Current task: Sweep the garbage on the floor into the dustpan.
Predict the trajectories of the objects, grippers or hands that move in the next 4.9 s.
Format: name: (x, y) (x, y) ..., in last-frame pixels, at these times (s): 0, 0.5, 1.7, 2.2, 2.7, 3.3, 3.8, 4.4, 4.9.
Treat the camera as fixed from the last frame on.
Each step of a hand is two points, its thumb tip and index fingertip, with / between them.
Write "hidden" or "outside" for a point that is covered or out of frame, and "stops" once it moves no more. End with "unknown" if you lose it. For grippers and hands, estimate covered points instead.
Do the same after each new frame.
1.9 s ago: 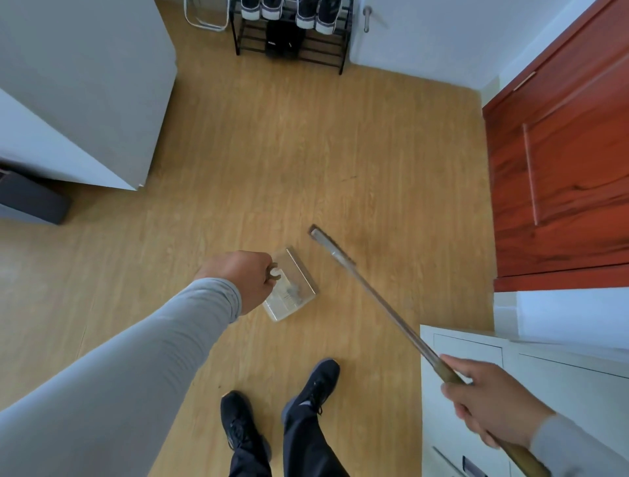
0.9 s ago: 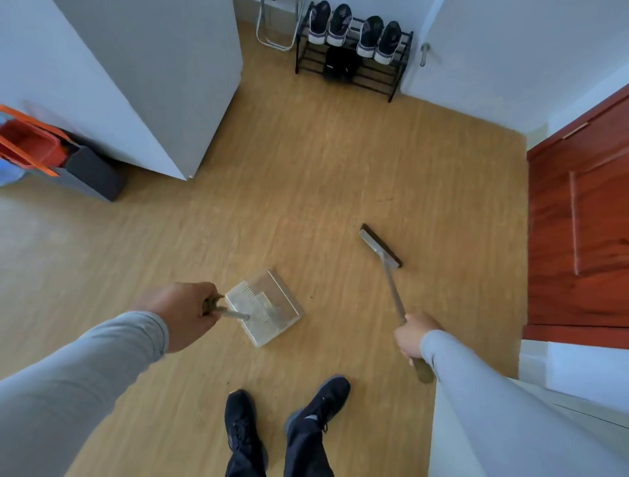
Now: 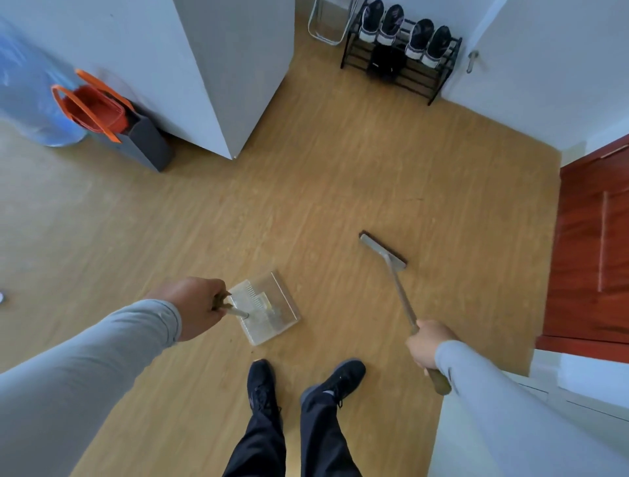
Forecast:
long-handled broom: (405, 300) (322, 347) (519, 246) (468, 183) (407, 202) (348, 201) (375, 95) (393, 61) (358, 74)
translucent long-handled dustpan: (261, 309) (239, 320) (352, 235) (365, 198) (341, 202) (259, 205) (255, 142) (295, 72) (281, 75)
left hand: (225, 303)/(219, 304) (212, 316)/(205, 319) (310, 230)/(301, 229) (337, 213)/(331, 215) (328, 211)/(321, 217) (245, 209)/(243, 215) (236, 155)/(233, 161) (275, 86)/(271, 90) (263, 84)/(258, 90)
right hand: (416, 341)/(411, 327) (386, 401)/(378, 368) (537, 274)/(545, 284) (483, 207)/(476, 218) (463, 217)/(452, 218) (387, 211)/(381, 209) (408, 113)/(402, 112) (408, 82)/(403, 88) (413, 64)/(401, 74)

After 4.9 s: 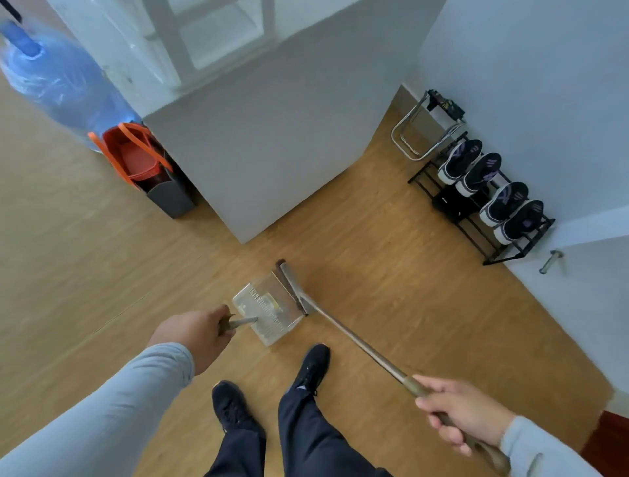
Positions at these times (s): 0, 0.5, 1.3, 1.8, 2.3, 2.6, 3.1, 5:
long-handled broom: (362, 344) (408, 239) (366, 326) (328, 318) (334, 337) (314, 332) (331, 359) (432, 387)
translucent long-handled dustpan: (266, 310) (257, 308) (242, 327) (208, 336) (198, 337) (203, 337) (202, 349) (359, 331)
left hand: (232, 324)/(226, 324) (231, 327)/(224, 327) (215, 345)/(210, 347) (181, 341)/(175, 343) (175, 337)/(172, 336) (178, 335)/(173, 338) (174, 353)/(170, 353) (324, 340)/(316, 340)
right hand: (421, 409)/(412, 377) (427, 273)/(420, 270) (424, 371)/(408, 339) (342, 361)/(342, 334) (405, 397)/(391, 356) (335, 378)/(333, 344) (390, 418)/(382, 373) (461, 456)/(446, 449)

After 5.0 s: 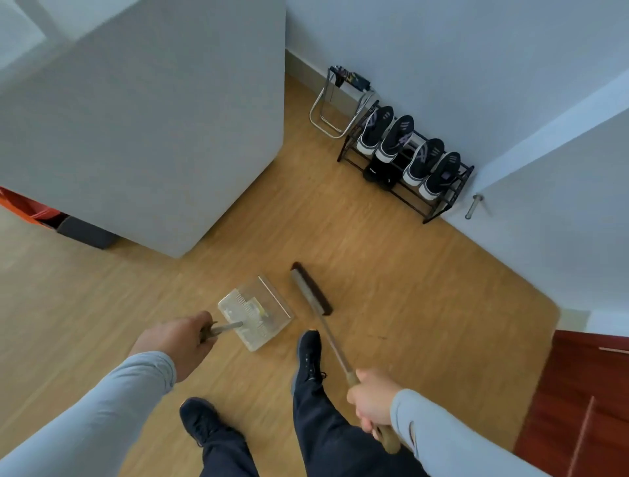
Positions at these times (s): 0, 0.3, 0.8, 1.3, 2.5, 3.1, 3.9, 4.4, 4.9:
long-handled broom: (336, 349) (349, 325) (362, 218) (266, 295) outside outside outside outside outside
translucent long-handled dustpan: (254, 314) (255, 312) (240, 287) (155, 373) outside outside hidden hidden hidden
left hand: (214, 331)/(208, 333) (210, 330)/(206, 332) (194, 322)/(190, 324) (119, 408)/(113, 413) outside unknown
right hand: (361, 405)/(357, 402) (405, 364)/(395, 347) (381, 248)/(383, 254) (299, 323)/(296, 323) outside outside outside outside outside

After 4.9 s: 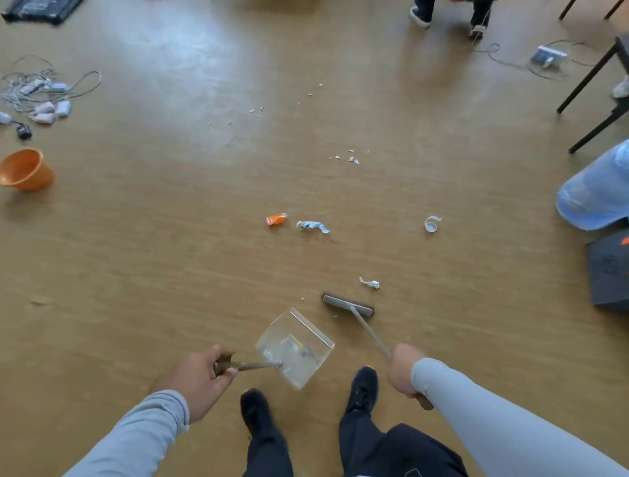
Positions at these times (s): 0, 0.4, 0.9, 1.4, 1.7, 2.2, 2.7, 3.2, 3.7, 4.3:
long-handled broom: (374, 336) (360, 376) (354, 375) (337, 385) (322, 371) (318, 346) (263, 336) (268, 340) (386, 350) (441, 262)
translucent long-handled dustpan: (293, 350) (247, 333) (268, 328) (274, 327) (272, 326) (235, 318) (215, 311) (218, 314) (284, 295) (355, 258)
left hand: (235, 362)/(231, 351) (215, 330)/(216, 323) (255, 322)/(254, 319) (259, 321)/(258, 317) (260, 320)/(259, 315) (201, 313)/(203, 309) (194, 306)/(194, 301) (196, 310)/(198, 305) (261, 283)/(265, 278) (329, 254)/(327, 252)
right hand: (396, 372)/(398, 375) (383, 432)/(385, 412) (356, 425)/(362, 407) (363, 456)/(367, 426) (332, 419)/(335, 402) (329, 391)/(335, 376) (285, 372)/(293, 357) (295, 379)/(299, 364) (403, 408)/(397, 395) (453, 295)/(446, 289)

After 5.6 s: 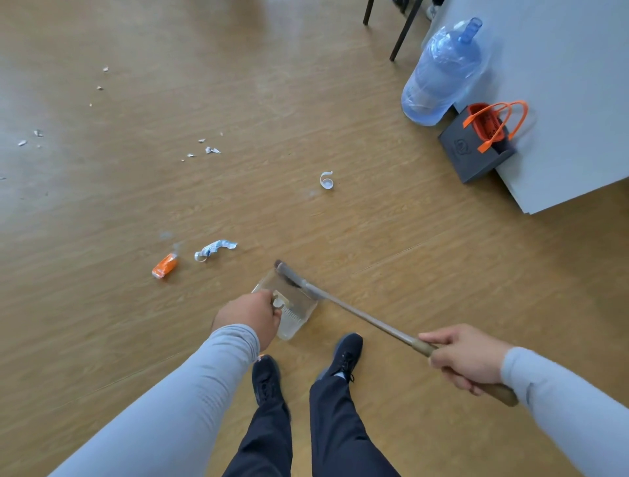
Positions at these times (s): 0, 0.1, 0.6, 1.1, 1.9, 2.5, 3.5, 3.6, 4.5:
long-handled broom: (371, 320) (381, 308) (373, 328) (359, 315) (332, 333) (417, 268) (386, 129) (377, 136) (357, 143)
translucent long-handled dustpan: (290, 306) (288, 306) (288, 310) (285, 315) (278, 319) (292, 278) (335, 141) (331, 138) (305, 142)
white plastic bottle cap: (326, 181) (326, 181) (326, 181) (326, 181) (326, 181) (326, 181) (326, 181) (349, 113) (308, 145)
left hand: (276, 304)/(267, 307) (275, 306)/(268, 309) (275, 305)/(268, 304) (261, 316)/(254, 313) (259, 316)/(254, 311) (256, 259)/(251, 255) (311, 135)/(305, 137) (309, 131)/(302, 133) (297, 149)/(291, 154)
right hand: (438, 362)/(417, 334) (440, 356)/(422, 326) (441, 369)/(422, 340) (386, 360)/(373, 354) (382, 379)/(370, 350) (442, 310)/(433, 296) (407, 150)/(397, 154) (401, 156)/(390, 158) (393, 155)/(382, 158)

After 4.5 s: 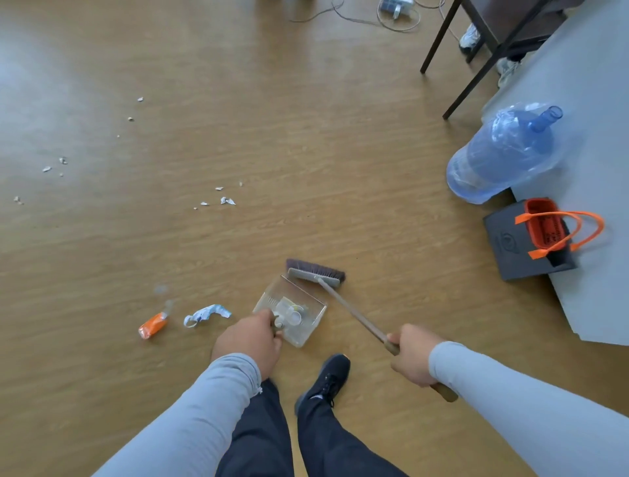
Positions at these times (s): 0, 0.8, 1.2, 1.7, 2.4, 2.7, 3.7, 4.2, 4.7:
long-handled broom: (360, 317) (386, 319) (414, 332) (355, 318) (192, 476) (149, 449) (53, 442) (34, 397) (35, 405)
translucent long-handled dustpan: (291, 312) (312, 306) (303, 324) (216, 395) outside outside outside outside outside
white plastic bottle cap: (294, 317) (297, 313) (294, 311) (259, 322) (198, 383) (189, 388) (160, 390) (142, 392) (137, 385)
crumpled blue-white wrapper: (206, 314) (206, 314) (206, 314) (206, 314) (206, 314) (206, 314) (145, 377) (128, 378) (125, 371)
left hand: (277, 326)/(270, 325) (287, 312)/(279, 306) (274, 333)/(270, 322) (137, 433)/(141, 406) outside outside outside outside outside
right hand: (400, 361)/(388, 341) (417, 373)/(405, 350) (505, 391)/(468, 347) (414, 371)/(397, 335) outside outside/(186, 468) outside/(103, 445) (66, 436)/(75, 420) (62, 441)/(73, 429)

